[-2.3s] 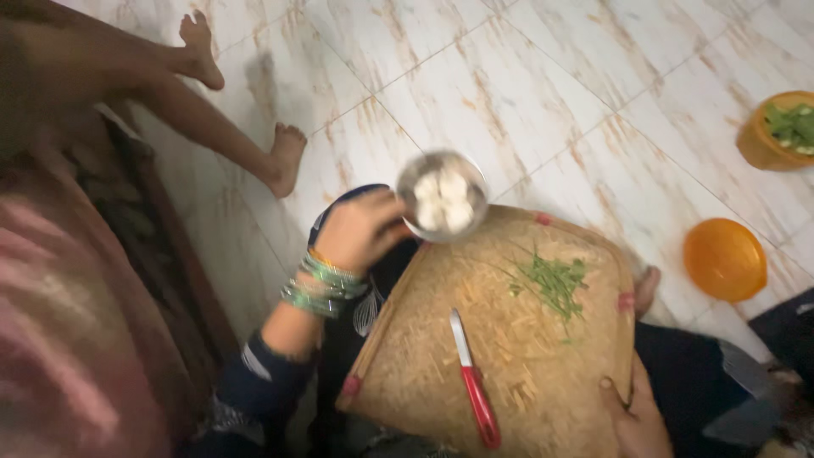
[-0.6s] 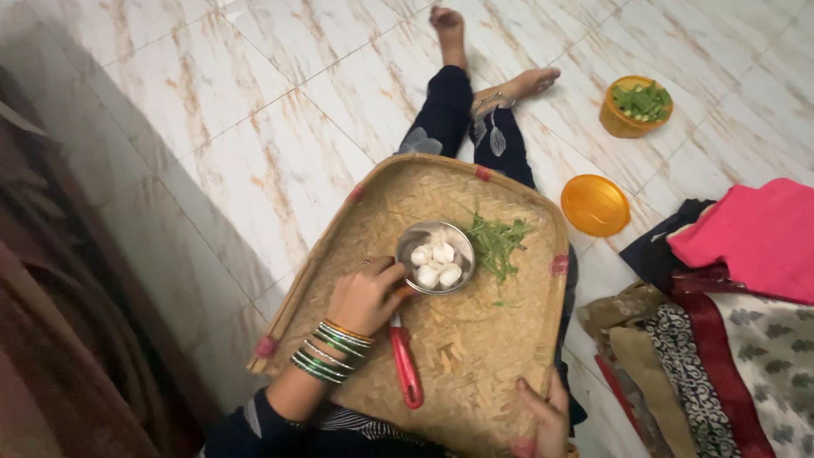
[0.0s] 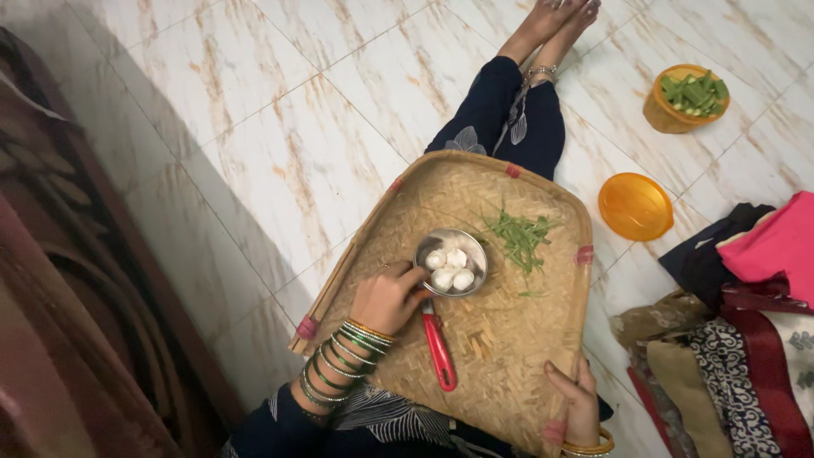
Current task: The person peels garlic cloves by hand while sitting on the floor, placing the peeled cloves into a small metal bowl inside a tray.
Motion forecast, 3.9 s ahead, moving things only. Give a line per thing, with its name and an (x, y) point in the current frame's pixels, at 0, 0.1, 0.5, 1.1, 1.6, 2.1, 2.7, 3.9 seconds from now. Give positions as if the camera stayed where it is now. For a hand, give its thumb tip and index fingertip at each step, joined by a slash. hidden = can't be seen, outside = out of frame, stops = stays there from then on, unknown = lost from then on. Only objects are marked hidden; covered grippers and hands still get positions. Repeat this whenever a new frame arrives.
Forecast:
woven bamboo tray: (458, 299) (463, 298) (470, 291) (468, 312) (464, 308) (448, 270) stops
small steel bowl: (450, 263) (450, 263) (461, 280) (458, 299) (454, 293) (455, 291) (459, 279) (459, 279)
left hand: (429, 293)/(424, 277) (430, 293)/(426, 274) (439, 322)/(434, 296) (440, 345)/(437, 325) (440, 342)/(434, 316) (449, 337)/(444, 298) (452, 288)/(459, 247) (467, 255)/(470, 239)
right hand: (552, 364)/(554, 339) (556, 371)/(560, 343) (569, 384)/(582, 350) (562, 410)/(574, 376) (579, 378)/(606, 344) (495, 286)/(500, 272) (476, 277)/(472, 261) (485, 262)/(490, 258)

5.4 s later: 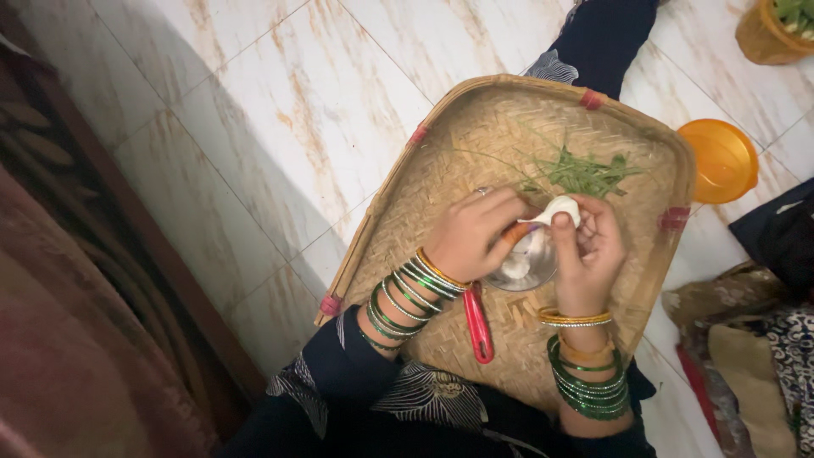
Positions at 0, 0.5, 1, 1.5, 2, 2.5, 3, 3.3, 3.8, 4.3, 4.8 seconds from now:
woven bamboo tray: (515, 242) (515, 242) (515, 242) (515, 242) (488, 257) (511, 249) stops
white garlic bulb: (561, 211) (554, 219) (546, 222) (556, 192) (557, 174) (557, 171) (533, 179) (526, 178) (523, 176) (516, 181) (526, 177)
left hand: (527, 229)/(525, 213) (525, 238)/(526, 224) (522, 233)/(523, 226) (511, 175)/(506, 148) (422, 117)/(433, 87) (514, 181)/(541, 149) (523, 188)/(531, 161) (520, 187)/(523, 164) (519, 182)/(518, 164) (520, 186)/(516, 171) (523, 185)/(534, 159)
right hand: (561, 213)/(569, 197) (550, 215)/(557, 215) (552, 217)/(548, 211) (556, 197)/(560, 179) (557, 176)/(564, 152) (554, 191)/(569, 156) (537, 199)/(548, 165) (525, 203)/(540, 164) (534, 194)/(547, 160) (529, 198)/(548, 160) (544, 194)/(570, 171)

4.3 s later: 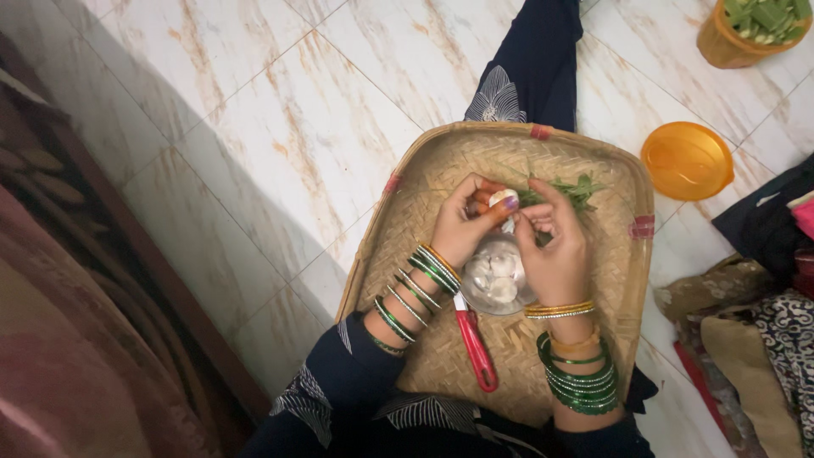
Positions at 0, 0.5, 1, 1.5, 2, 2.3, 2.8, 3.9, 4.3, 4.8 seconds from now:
white garlic bulb: (504, 202) (513, 198) (497, 200) (516, 199) (521, 205) (522, 206) (525, 216) (506, 206) (493, 217) (516, 200)
left hand: (509, 207)/(505, 193) (511, 205)/(520, 180) (500, 196)/(494, 191) (514, 211)/(518, 184) (514, 213)/(526, 188) (508, 206)/(517, 198) (516, 216)/(524, 206) (504, 208)/(510, 196) (493, 192)/(499, 197) (492, 205)/(490, 180)
right hand: (517, 218)/(531, 181) (531, 213)/(554, 190) (507, 225)/(519, 191) (530, 213)/(533, 205) (547, 202)/(560, 179) (516, 213)/(521, 188) (542, 195)/(537, 196) (496, 219)/(511, 180) (480, 231)/(496, 185) (517, 212)/(528, 182)

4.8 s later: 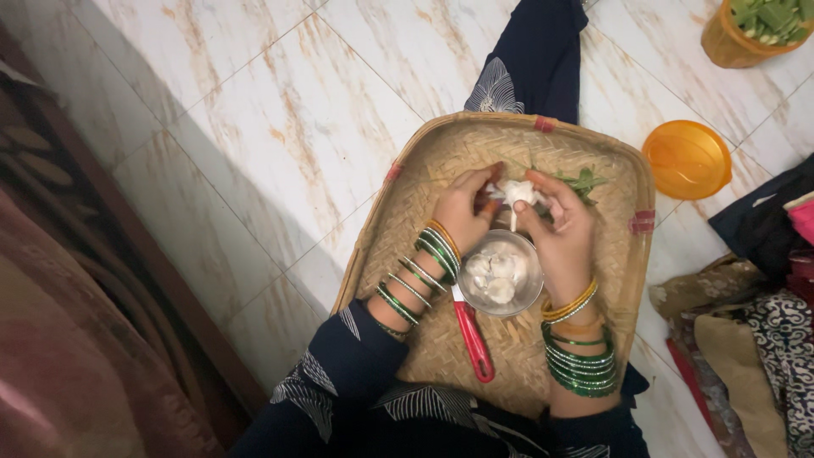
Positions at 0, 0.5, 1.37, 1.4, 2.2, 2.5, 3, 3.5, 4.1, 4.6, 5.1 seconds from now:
left hand: (492, 199)/(491, 173) (520, 219)/(529, 182) (491, 186)/(491, 180) (490, 184)/(489, 179) (503, 196)/(508, 176) (506, 200)/(514, 176) (506, 209)/(503, 190) (507, 198)/(513, 186) (509, 203)/(512, 182) (503, 193)/(506, 191) (493, 194)/(502, 179)
right hand: (518, 206)/(530, 176) (542, 195)/(544, 192) (507, 217)/(515, 187) (508, 216)/(517, 187) (518, 204)/(524, 175) (517, 206)/(521, 178) (508, 211)/(509, 190) (521, 203)/(524, 188) (528, 199)/(533, 179) (500, 219)/(509, 184) (507, 214)/(515, 189)

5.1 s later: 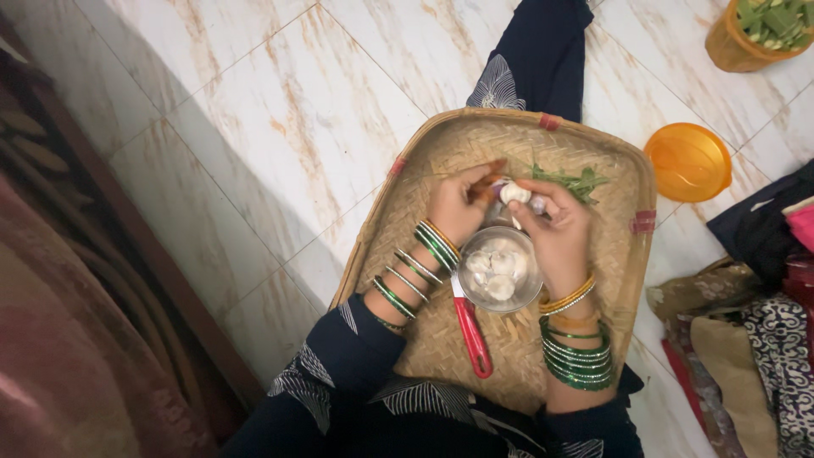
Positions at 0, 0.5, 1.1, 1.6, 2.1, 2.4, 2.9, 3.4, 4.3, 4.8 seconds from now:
white garlic bulb: (515, 193) (523, 198) (517, 191) (519, 194) (519, 193) (513, 193) hidden hidden hidden (470, 191)
small garlic clove: hidden hidden hidden hidden hidden (536, 188) (517, 196) (515, 190) (519, 193) (513, 182)
left hand: (495, 188)/(503, 173) (521, 214)/(522, 184) (506, 204)/(518, 177) (511, 203)/(521, 181) (515, 201)/(518, 179) (510, 203)/(517, 179) (513, 195)/(517, 182) (508, 191)/(512, 180) (511, 197)/(510, 186) (501, 186)/(505, 169)
right hand: (509, 209)/(518, 184) (538, 192)/(539, 187) (529, 198)/(534, 173) (525, 205)/(533, 179) (531, 200)/(532, 183) (538, 192)/(541, 181) (521, 200)/(526, 191) (521, 199)/(534, 194) (524, 197)/(546, 203) (524, 194)/(536, 183)

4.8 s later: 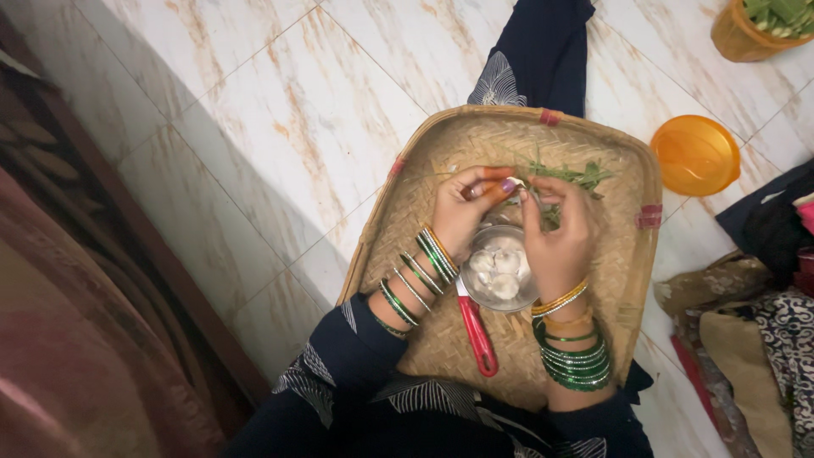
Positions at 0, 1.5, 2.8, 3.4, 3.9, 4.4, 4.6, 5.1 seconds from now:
white garlic bulb: (473, 192) (486, 195) (488, 195) (494, 201) (491, 198) (494, 201) (492, 197) hidden
small garlic clove: (516, 183) (527, 197) (525, 195) (530, 203) (530, 196) (532, 201) (527, 195) (525, 192)
left hand: (505, 187)/(509, 170) (513, 193)/(520, 171) (513, 196)/(517, 178) (522, 208)/(528, 177) (522, 202)/(524, 166) (524, 209)/(526, 172) (519, 204)/(521, 169) (515, 196)/(504, 154)
right hand: (527, 195)/(539, 184) (535, 199)/(549, 203) (533, 197)/(551, 196) (559, 192)/(570, 191) (542, 193)/(555, 188) (565, 196)/(578, 189) (548, 198)/(557, 179) (530, 197)/(530, 180)

